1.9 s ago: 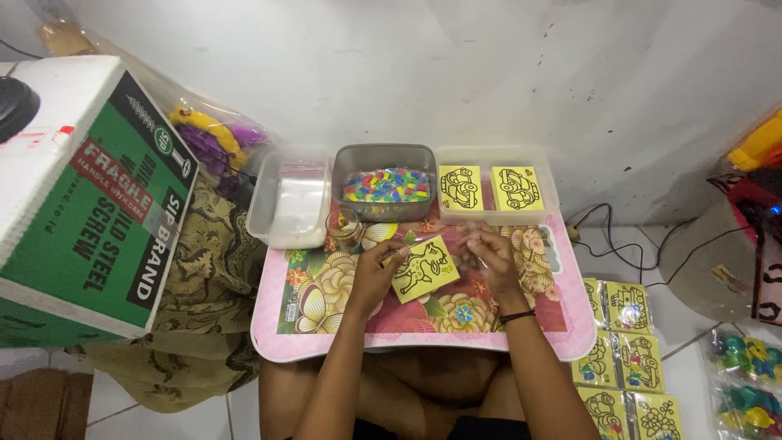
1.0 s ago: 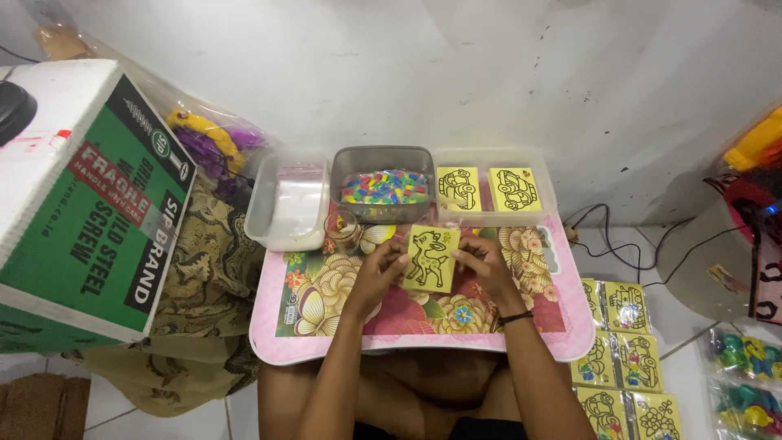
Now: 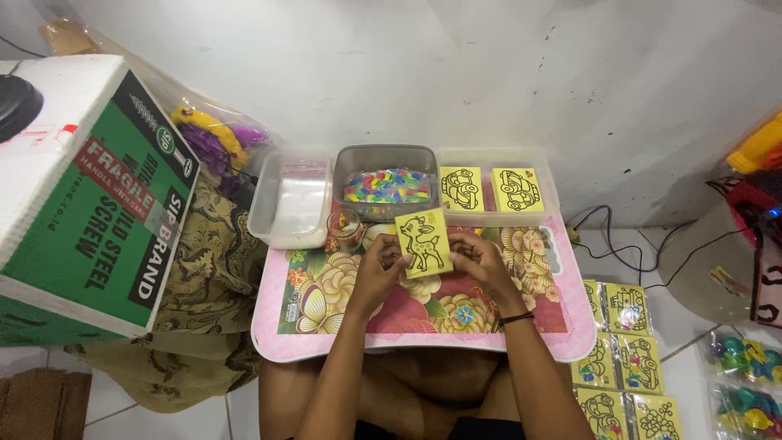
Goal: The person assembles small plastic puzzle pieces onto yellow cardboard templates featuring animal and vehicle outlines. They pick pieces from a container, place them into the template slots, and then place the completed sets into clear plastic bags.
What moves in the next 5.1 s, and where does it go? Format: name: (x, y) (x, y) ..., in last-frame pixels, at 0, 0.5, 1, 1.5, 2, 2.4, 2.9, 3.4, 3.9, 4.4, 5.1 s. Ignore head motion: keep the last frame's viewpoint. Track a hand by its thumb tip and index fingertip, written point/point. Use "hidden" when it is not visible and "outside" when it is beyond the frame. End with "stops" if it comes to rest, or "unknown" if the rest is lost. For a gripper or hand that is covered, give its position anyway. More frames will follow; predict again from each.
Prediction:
yellow deer picture card: (424, 242) (425, 239) (425, 239) (427, 241) (431, 243) (427, 243) (429, 246) (431, 246) (432, 252) (434, 266) (434, 264)
clear plastic bag: (424, 241) (425, 238) (425, 238) (427, 239) (431, 240) (427, 240) (429, 243) (432, 243) (433, 247) (437, 260) (438, 259)
left hand: (412, 254)/(407, 244) (423, 256)/(413, 245) (421, 258)/(414, 243) (427, 262)/(424, 240) (429, 269)/(424, 250) (422, 268)/(416, 241) (419, 262)/(414, 233) (417, 265)/(413, 231) (418, 264)/(416, 234) (417, 270)/(424, 245) (418, 264)/(423, 242)
right hand: (448, 256)/(444, 240) (433, 261)/(439, 250) (432, 262)/(437, 250) (434, 265)/(437, 238) (432, 263)/(444, 219) (434, 266)/(446, 216) (432, 250)/(434, 252) (440, 253)/(435, 239) (465, 243)/(478, 209) (460, 247)/(452, 235) (456, 246)/(454, 230)

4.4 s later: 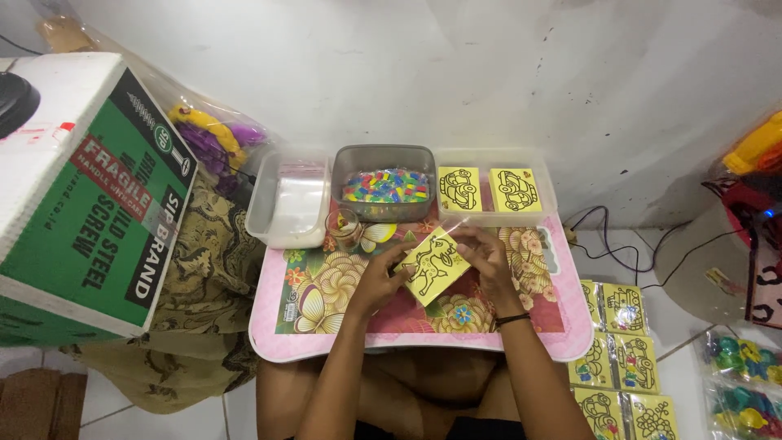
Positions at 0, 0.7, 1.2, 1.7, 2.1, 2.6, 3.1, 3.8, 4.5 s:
yellow deer picture card: (433, 265) (433, 264) (431, 264) (433, 264) (429, 259) (415, 242) (416, 243) (417, 242) (426, 262)
clear plastic bag: (436, 259) (437, 259) (435, 259) (437, 259) (432, 254) (416, 236) (417, 237) (418, 237) (425, 256)
left hand: (416, 269)/(423, 245) (417, 263)/(422, 242) (419, 270)/(420, 242) (425, 279)/(421, 239) (420, 275)/(413, 232) (419, 272)/(398, 220) (420, 271)/(399, 220) (421, 269)/(396, 216) (402, 247)/(406, 244)
right hand: (458, 247)/(451, 234) (455, 246)/(453, 230) (449, 246)/(452, 233) (451, 244)/(454, 233) (449, 247)/(456, 216) (443, 252)/(463, 210) (445, 250)/(462, 211) (438, 259)/(456, 210) (440, 258)/(442, 226)

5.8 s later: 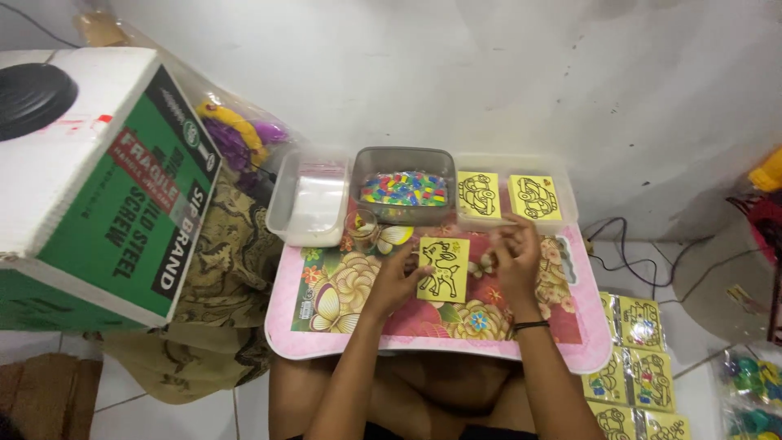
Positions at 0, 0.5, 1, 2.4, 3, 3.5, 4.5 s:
yellow deer picture card: (442, 269) (444, 269) (437, 258) (440, 267) (441, 295) (433, 285) (440, 262)
clear plastic bag: (442, 264) (445, 263) (438, 253) (441, 262) (445, 290) (439, 281) (445, 260)
small packet of colorful pieces: hidden hidden hidden (484, 234) (482, 247) (458, 260) (452, 246)
left hand: (435, 268)/(432, 245) (438, 270)/(438, 249) (430, 255)/(429, 240) (436, 269)/(431, 245) (438, 287)/(445, 264) (436, 275)/(449, 254) (434, 234)/(449, 231)
right hand: (495, 234)/(506, 216) (440, 175)/(435, 175) (437, 176)/(433, 182) (497, 231)/(495, 225) (491, 239)/(486, 232) (467, 252)/(469, 240) (462, 241)/(464, 237)

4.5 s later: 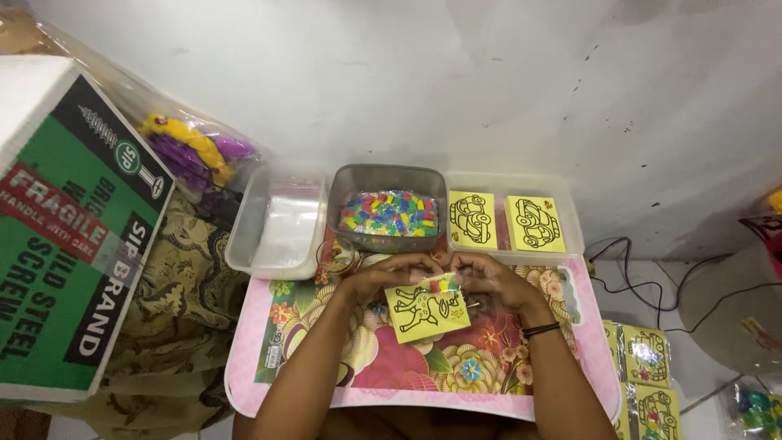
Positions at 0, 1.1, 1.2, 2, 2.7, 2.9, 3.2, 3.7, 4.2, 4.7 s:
yellow deer picture card: (428, 308) (436, 307) (435, 307) (442, 286) (446, 262) (443, 263) (447, 262) (445, 270) stops
clear plastic bag: (434, 306) (442, 304) (441, 304) (443, 283) (446, 258) (443, 260) (447, 258) (445, 267) stops
small packet of colorful pieces: (442, 286) (448, 289) (445, 289) (428, 291) (432, 272) (429, 275) (431, 273) (431, 280) (427, 280) (432, 276)
left hand: (420, 279)/(438, 273) (433, 294)/(439, 288) (434, 293)/(438, 288) (429, 293)/(442, 267) (425, 244)/(429, 249) (430, 243)/(437, 247) (419, 240)/(407, 199) (423, 244)/(431, 224) (421, 245)/(431, 232) (424, 246)/(426, 245)
right hand: (453, 281)/(455, 275) (448, 286)/(449, 288) (449, 290)/(449, 287) (476, 264)/(463, 271) (472, 252)/(511, 201) (467, 253)/(493, 206) (475, 256)/(484, 217) (467, 262)/(467, 225) (475, 251)/(469, 234) (477, 250)/(479, 248)

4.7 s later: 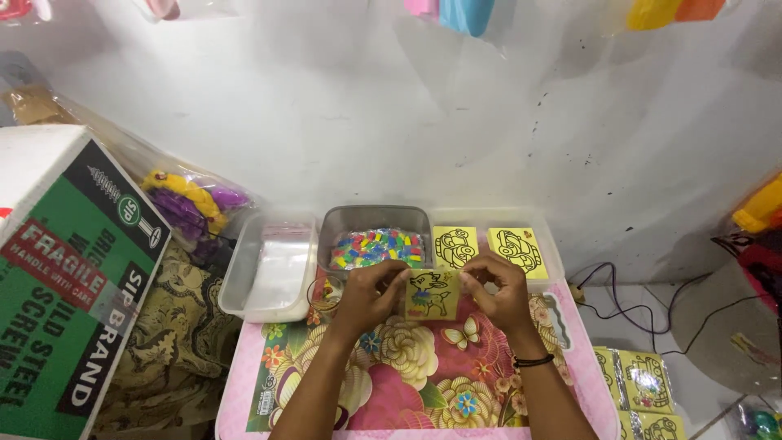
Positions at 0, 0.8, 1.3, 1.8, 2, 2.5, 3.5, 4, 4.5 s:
yellow deer picture card: (431, 295) (440, 299) (446, 294) (535, 265) (611, 266) (714, 357) (642, 359) (646, 357) (654, 375)
clear plastic bag: (431, 293) (440, 297) (446, 293) (535, 264) (610, 264) (715, 356) (643, 358) (647, 356) (655, 373)
small packet of colorful pieces: (419, 302) (426, 311) (432, 308) (512, 273) (584, 269) (686, 359) hidden hidden (639, 388)
left hand: (408, 274)/(411, 273) (414, 271)/(413, 288) (409, 265)/(417, 283) (428, 289)/(429, 314) (434, 288)/(430, 318) (439, 283)/(439, 309) (440, 296)/(444, 296) (442, 295)/(440, 308) (445, 295)/(440, 311)
right hand: (460, 275)/(461, 273) (464, 271)/(460, 260) (468, 270)/(464, 267) (576, 245)/(569, 253) (658, 258)/(645, 264) (760, 351)/(745, 358) (640, 377)/(638, 353) (644, 373)/(646, 351) (574, 359)/(576, 353)

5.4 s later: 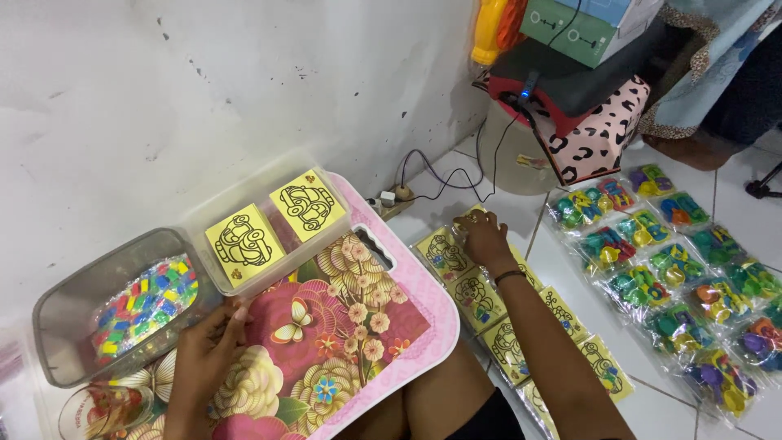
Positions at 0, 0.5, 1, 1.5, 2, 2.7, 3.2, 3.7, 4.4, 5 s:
left hand: (242, 311)/(250, 330) (241, 314)/(252, 325) (242, 311)/(250, 326) (254, 326)/(253, 322) (243, 398)/(243, 386) (222, 403)/(217, 388) (225, 398)/(222, 379) outside/(87, 439) outside/(34, 427) outside
right hand: (471, 243)/(456, 220) (484, 258)/(455, 228) (467, 216)/(450, 196) (305, 329)/(305, 327) (295, 309)/(292, 304) (296, 309)/(291, 309) (292, 306)/(284, 307) (292, 299)/(287, 303) stops

